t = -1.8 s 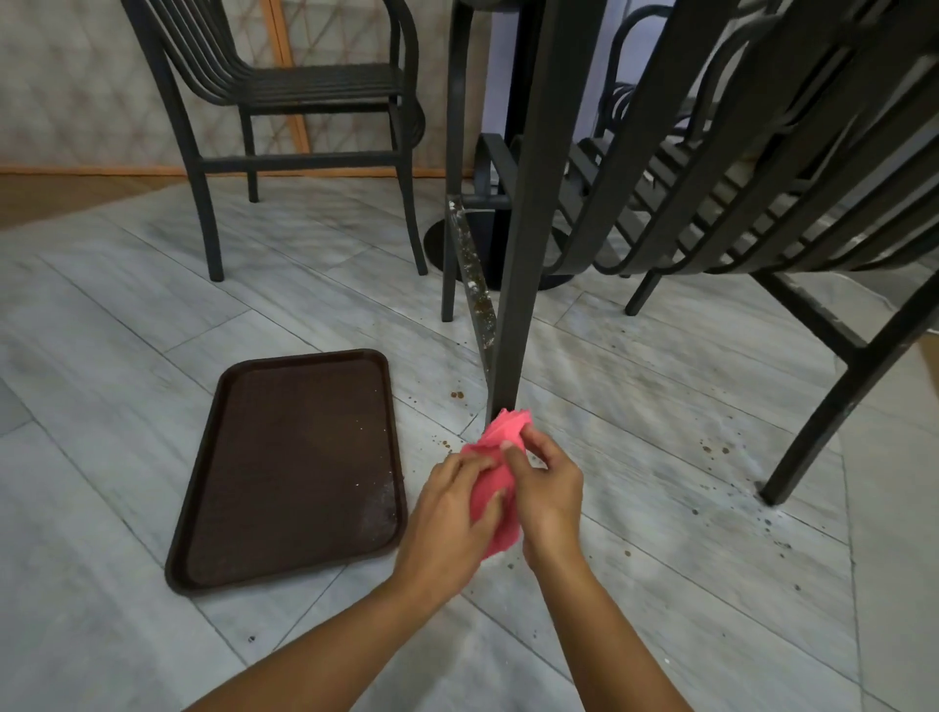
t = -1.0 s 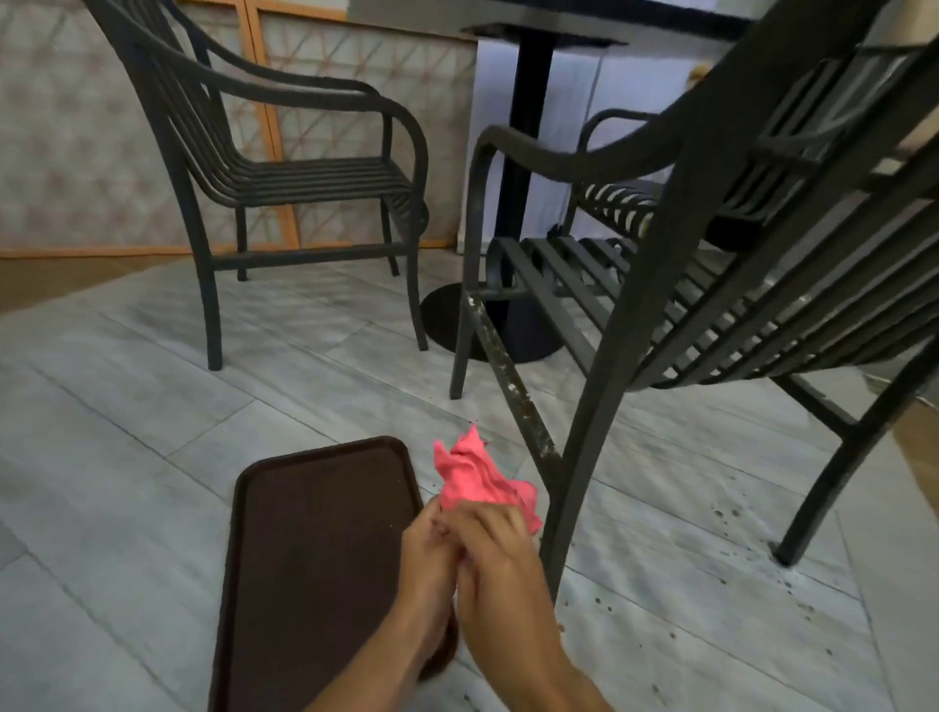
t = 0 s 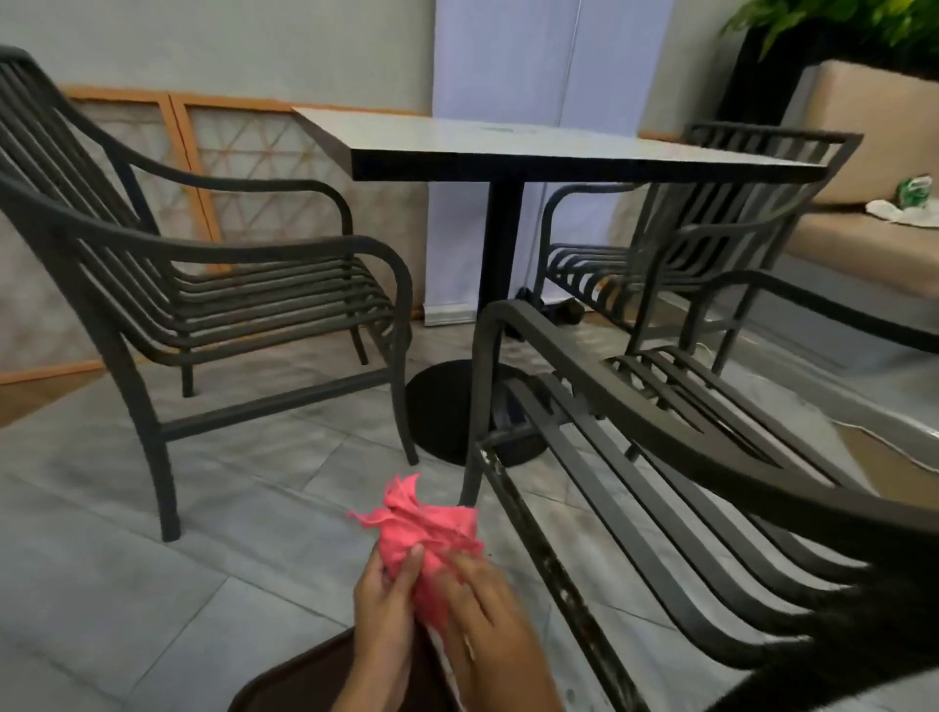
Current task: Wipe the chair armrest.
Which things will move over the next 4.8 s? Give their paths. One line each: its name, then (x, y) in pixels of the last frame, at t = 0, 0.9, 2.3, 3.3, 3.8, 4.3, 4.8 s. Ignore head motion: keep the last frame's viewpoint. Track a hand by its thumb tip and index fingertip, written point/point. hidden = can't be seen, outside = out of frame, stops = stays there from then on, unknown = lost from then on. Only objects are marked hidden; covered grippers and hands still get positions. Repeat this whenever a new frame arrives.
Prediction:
pink cleaning cloth: (424, 540) (484, 455) (508, 479) (504, 459) (516, 479) (519, 491) (503, 499)
left hand: (438, 548)/(426, 529) (476, 458)/(481, 448) (506, 481)/(508, 467) (505, 458)/(506, 450) (518, 477)/(518, 466) (525, 491)/(525, 474) (468, 471)/(472, 453)
right hand: (444, 603)/(427, 569) (528, 559)/(568, 516) (528, 543)/(556, 507) (549, 540)/(546, 519) (545, 539)/(543, 519) (536, 522)/(526, 488) (482, 488)/(497, 465)

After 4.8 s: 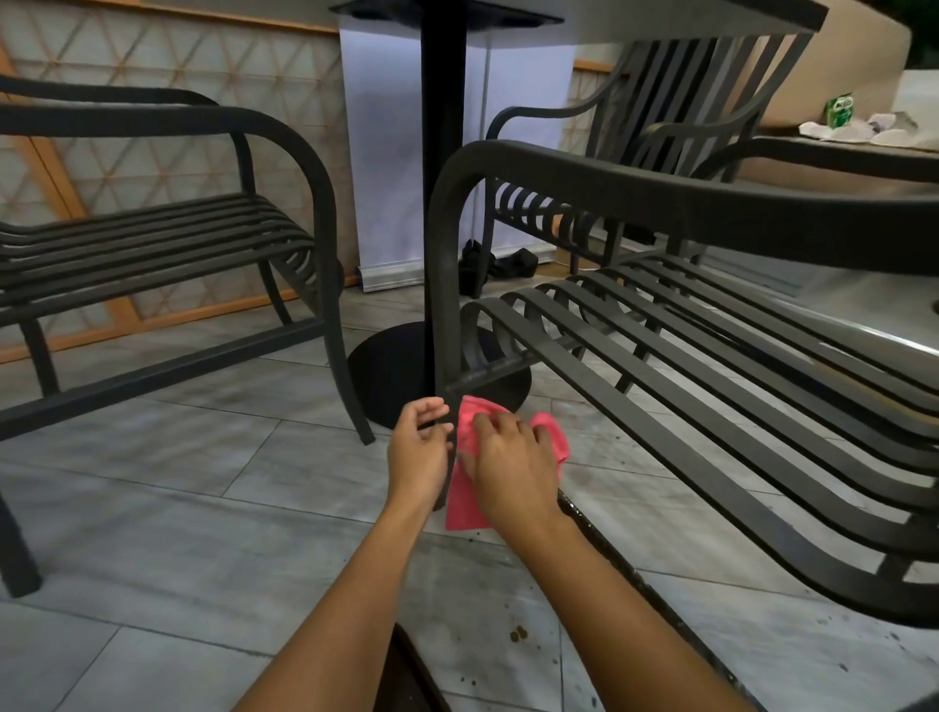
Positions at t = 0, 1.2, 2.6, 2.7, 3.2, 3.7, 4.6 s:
pink cleaning cloth: (494, 452) (503, 476) (501, 475) (504, 479) (526, 503) (544, 525) (525, 499)
left hand: (441, 424)/(444, 398) (439, 438)/(457, 382) (438, 452)/(474, 394) (440, 449)/(474, 393) (442, 452)/(473, 395) (443, 457)/(473, 395) (467, 470)/(496, 413)
right hand: (465, 441)/(480, 409) (503, 452)/(494, 427) (495, 445)/(484, 437) (497, 448)/(484, 440) (510, 512)/(506, 478) (540, 479)/(521, 476) (532, 454)/(536, 465)

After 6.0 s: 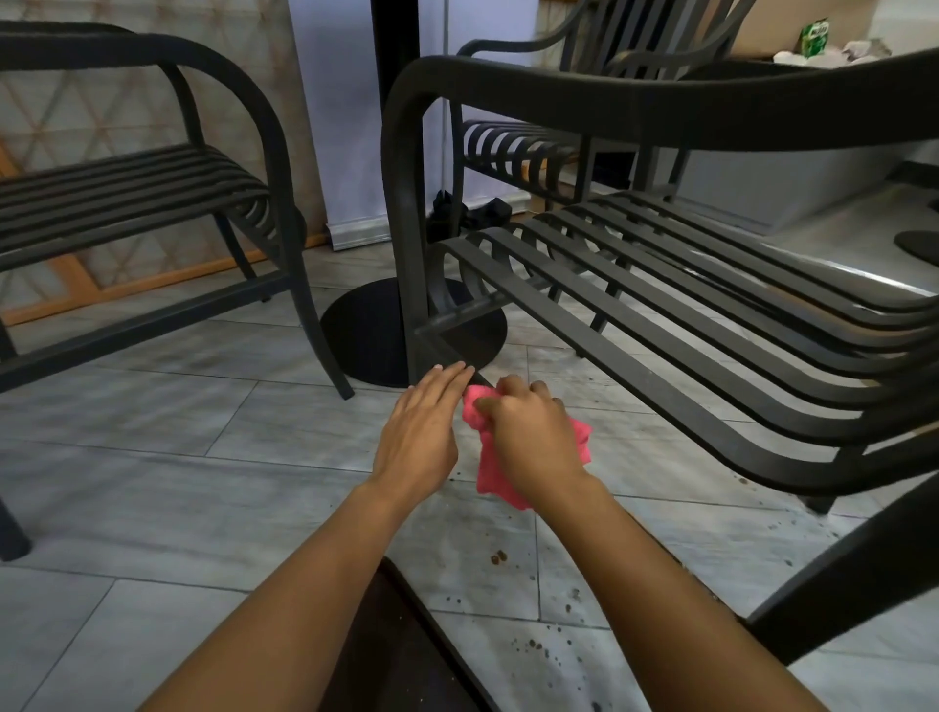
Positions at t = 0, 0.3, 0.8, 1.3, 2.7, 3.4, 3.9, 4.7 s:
pink cleaning cloth: (511, 446) (526, 442) (547, 450) (556, 460) (533, 478) (547, 492) (542, 463) (555, 468)
left hand: (437, 414)/(465, 354) (442, 418)/(477, 368) (440, 418)/(477, 368) (437, 418)/(476, 366) (449, 442)/(490, 381) (452, 445)/(491, 379) (460, 454)/(496, 396) (459, 453)/(496, 397)
right hand: (480, 442)/(478, 409) (491, 442)/(486, 409) (513, 448)/(500, 433) (516, 470)/(503, 440) (552, 429)/(546, 432) (568, 446)/(564, 440) (552, 410)/(547, 383) (536, 531)/(540, 476)

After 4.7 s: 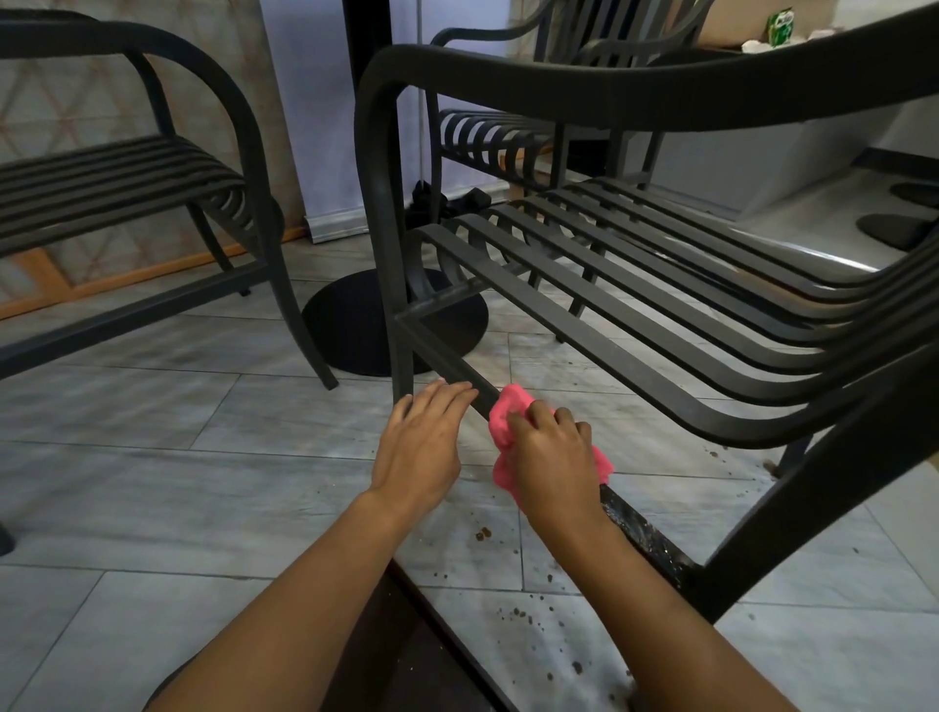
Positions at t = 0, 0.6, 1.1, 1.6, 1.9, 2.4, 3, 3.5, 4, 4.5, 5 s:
pink cleaning cloth: (531, 440) (554, 477) (569, 481) (539, 471) (557, 487) (574, 506) (602, 506) (627, 526) (618, 524) (619, 532) (652, 586)
left hand: (439, 430)/(473, 375) (441, 426)/(474, 371) (464, 453)/(495, 396) (472, 466)/(509, 416) (476, 465)/(513, 413) (475, 460)/(514, 404) (594, 499)/(604, 453) (638, 568)/(664, 487) (608, 539)/(645, 499) (619, 553)/(634, 522) (630, 577)/(654, 530)
right hand: (514, 501)/(517, 449) (526, 508)/(530, 468) (582, 439)/(576, 410) (550, 432)/(548, 418) (573, 466)/(570, 449) (580, 466)/(582, 440) (588, 513)/(598, 468) (767, 526)/(857, 482) (772, 518)/(815, 473) (777, 525)/(824, 478) (777, 527)/(808, 477)

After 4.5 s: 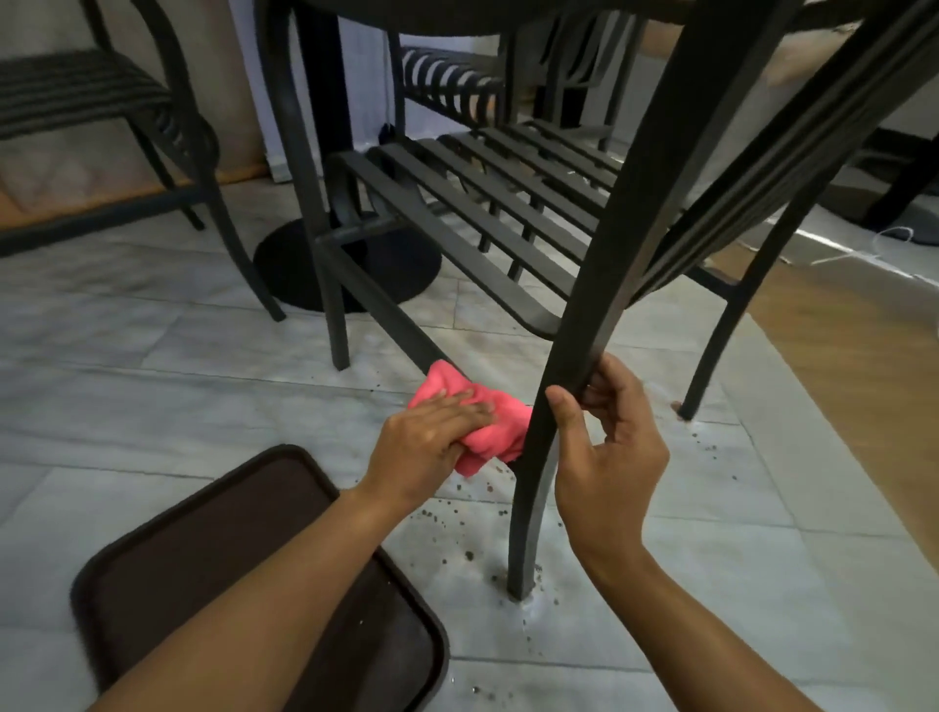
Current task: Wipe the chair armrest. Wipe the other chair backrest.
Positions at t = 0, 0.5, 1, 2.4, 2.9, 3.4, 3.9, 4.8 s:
pink cleaning cloth: (475, 418) (489, 456) (501, 463) (520, 510) (508, 431) (511, 476) (500, 525) (654, 581)
left hand: (472, 434)/(490, 412) (472, 449)/(495, 412) (505, 438)/(506, 389) (528, 533)/(517, 493) (510, 427)/(509, 388) (514, 463)/(516, 430) (507, 514)/(507, 479) (719, 606)/(677, 531)
right hand: (553, 386)/(588, 347) (552, 386)/(578, 347) (547, 388)/(578, 349) (550, 385)/(580, 349) (547, 388)/(574, 352) (546, 387)/(576, 352) (540, 465)/(606, 376) (657, 633)/(678, 600)

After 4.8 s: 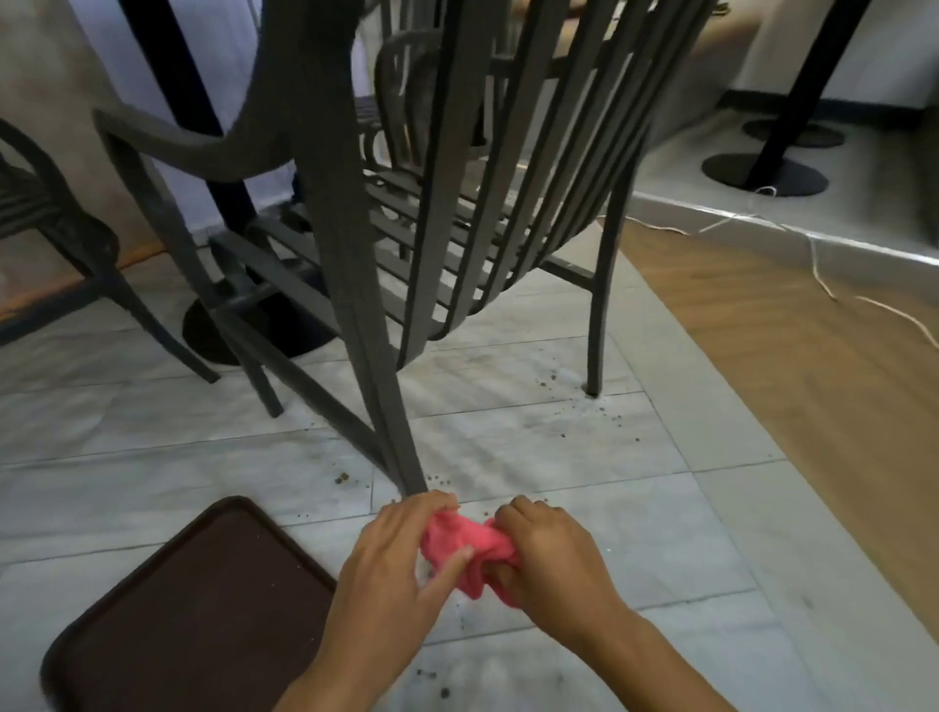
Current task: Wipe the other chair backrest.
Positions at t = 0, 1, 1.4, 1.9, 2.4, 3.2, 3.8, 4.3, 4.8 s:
pink cleaning cloth: (468, 548) (920, 250) outside (799, 122) (682, 91) (718, 21) (685, 53) (677, 83) (669, 105)
left hand: (484, 555)/(468, 506) outside/(795, 216) outside/(830, 160) (848, 123)/(764, 165) (746, 91)/(701, 125) (731, 52)/(733, 17) (681, 69)/(694, 32) (672, 75)/(697, 35) (671, 75)/(691, 40)
right hand: (494, 588)/(504, 559) outside outside (835, 121)/(824, 123) (708, 83)/(686, 98) (712, 36)/outside (690, 59)/(678, 33) (685, 82)/(666, 70) (674, 104)/(659, 91)

